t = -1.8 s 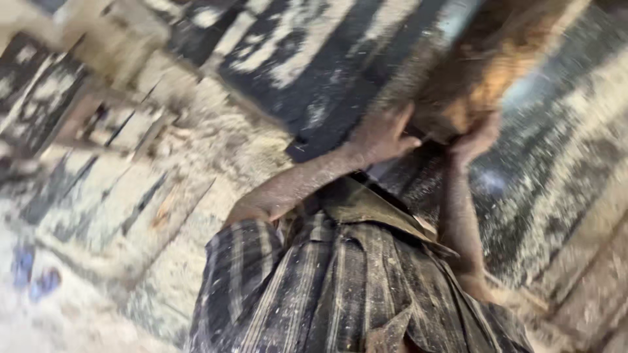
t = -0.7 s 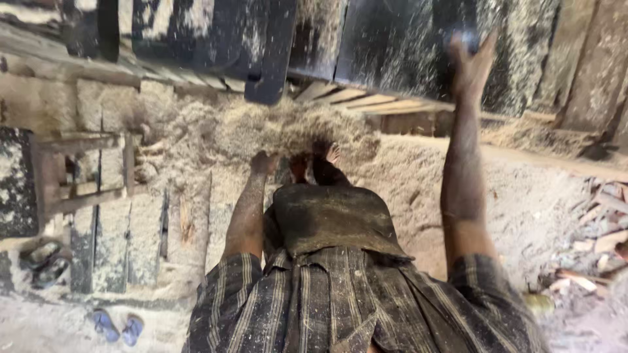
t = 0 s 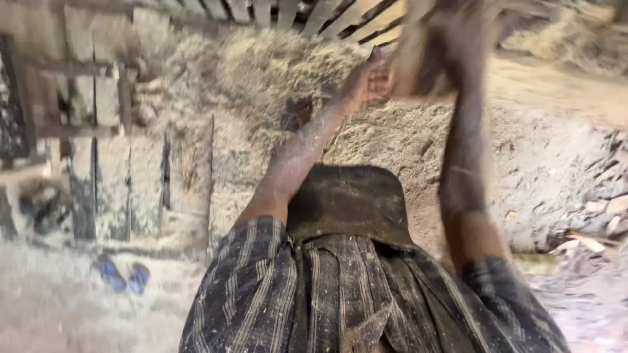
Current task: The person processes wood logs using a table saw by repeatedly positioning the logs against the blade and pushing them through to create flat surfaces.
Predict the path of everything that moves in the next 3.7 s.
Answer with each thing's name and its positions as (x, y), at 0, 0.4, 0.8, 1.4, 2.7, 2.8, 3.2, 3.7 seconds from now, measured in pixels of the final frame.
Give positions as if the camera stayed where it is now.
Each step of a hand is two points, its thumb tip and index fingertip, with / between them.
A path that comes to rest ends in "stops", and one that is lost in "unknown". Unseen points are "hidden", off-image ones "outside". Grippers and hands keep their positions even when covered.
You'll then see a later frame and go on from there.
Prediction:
thick log with a sawn side: (437, 44) (408, 130) (339, 135) (327, 204) (321, 166) (321, 164) (326, 133) (338, 124)
left hand: (376, 55)/(383, 64) (357, 164)/(374, 174) (290, 206)/(308, 209) (271, 270)/(292, 267) (255, 239)/(276, 250) (255, 236)/(275, 246) (289, 163)/(288, 128) (375, 40)/outside
right hand: (435, 13)/outside (445, 154)/(448, 143) (360, 178)/(356, 172) (346, 237)/(344, 224) (336, 223)/(336, 216) (336, 221)/(336, 214) (303, 268)/(307, 242) (319, 249)/(318, 220)

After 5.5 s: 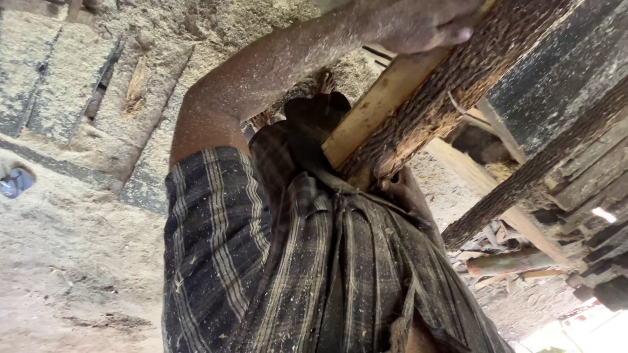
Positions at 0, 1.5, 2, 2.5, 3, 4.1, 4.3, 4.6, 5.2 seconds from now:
thick log with a sawn side: (446, 88) outside hidden hidden hidden hidden hidden hidden hidden
narrow bark-covered slab: (540, 165) (540, 165) (505, 176) (389, 146) (354, 171) (372, 160) (378, 145) (412, 114) (459, 49)
left hand: (463, 43)/(480, 8) outside (430, 7)/outside (314, 199)/(313, 184) (284, 270)/(278, 258) (294, 239)/(291, 224) (303, 215)/(292, 201) (342, 160)/(333, 146) (401, 88)/(379, 55)
right hand: (380, 184)/(387, 163) outside (482, 173)/(493, 170) (331, 165)/(357, 167) (290, 246)/(335, 231) (303, 219)/(352, 204) (317, 195)/(361, 182) (354, 136)/(398, 128) (414, 47)/(452, 52)

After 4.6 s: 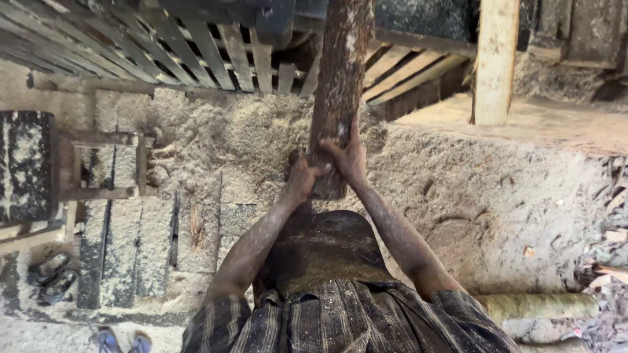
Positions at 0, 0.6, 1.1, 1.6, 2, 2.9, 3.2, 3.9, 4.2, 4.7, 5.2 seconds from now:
narrow bark-covered slab: (341, 98) (342, 33) (346, 31) (342, 5) outside hidden hidden hidden hidden (510, 110) (510, 110)
bark slab with a pale sawn face: (496, 62) (496, 62) (496, 62) (496, 62) (496, 62) (366, 133) (361, 207) (363, 229) (363, 222) (350, 177) (344, 96)
left hand: (326, 167)/(318, 161) (335, 86)/(311, 76) (333, 105)/(317, 88) (326, 72)/(321, 50) (314, 5)/outside (304, 176)/(308, 174) (345, 260)/(340, 248) (355, 313)/(351, 298) (350, 305)/(346, 290) (338, 259)/(316, 232) (337, 170)/(316, 143)
right hand: (323, 143)/(359, 115) (327, 52)/(364, 33) (331, 73)/(362, 55) (331, 57)/(358, 33) (336, 5)/outside (350, 184)/(364, 158) (348, 289)/(377, 249) (367, 343)/(384, 289) (361, 337)/(379, 283) (344, 291)/(366, 242) (339, 200)/(358, 151)

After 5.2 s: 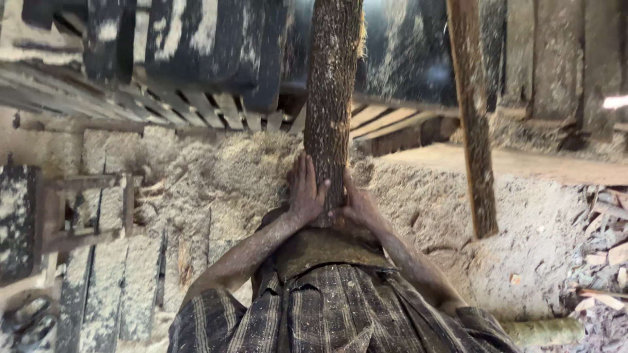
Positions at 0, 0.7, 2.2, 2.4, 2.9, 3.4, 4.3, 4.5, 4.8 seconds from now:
narrow bark-covered slab: (473, 118) (473, 118) (473, 118) (473, 118) (473, 118) (473, 118) (325, 185) (312, 234) (317, 222)
bark slab with a pale sawn face: (331, 110) (355, 39) (372, 132) (350, 210) (322, 303) (314, 187) hidden hidden hidden
left hand: (327, 181)/(307, 156) (289, 123)/(256, 104) (370, 195)/(368, 184) (320, 290)/(313, 270) outside (277, 277)/(277, 272) (285, 318)/(292, 314) outside outside
right hand: (330, 211)/(346, 162) (329, 114)/(343, 86) (359, 99)/(390, 62) (366, 119)/(400, 91) (320, 262)/(335, 226) (359, 127)/(377, 96) (324, 242)/(328, 215) (325, 274)/(326, 234) (325, 241)/(331, 179)

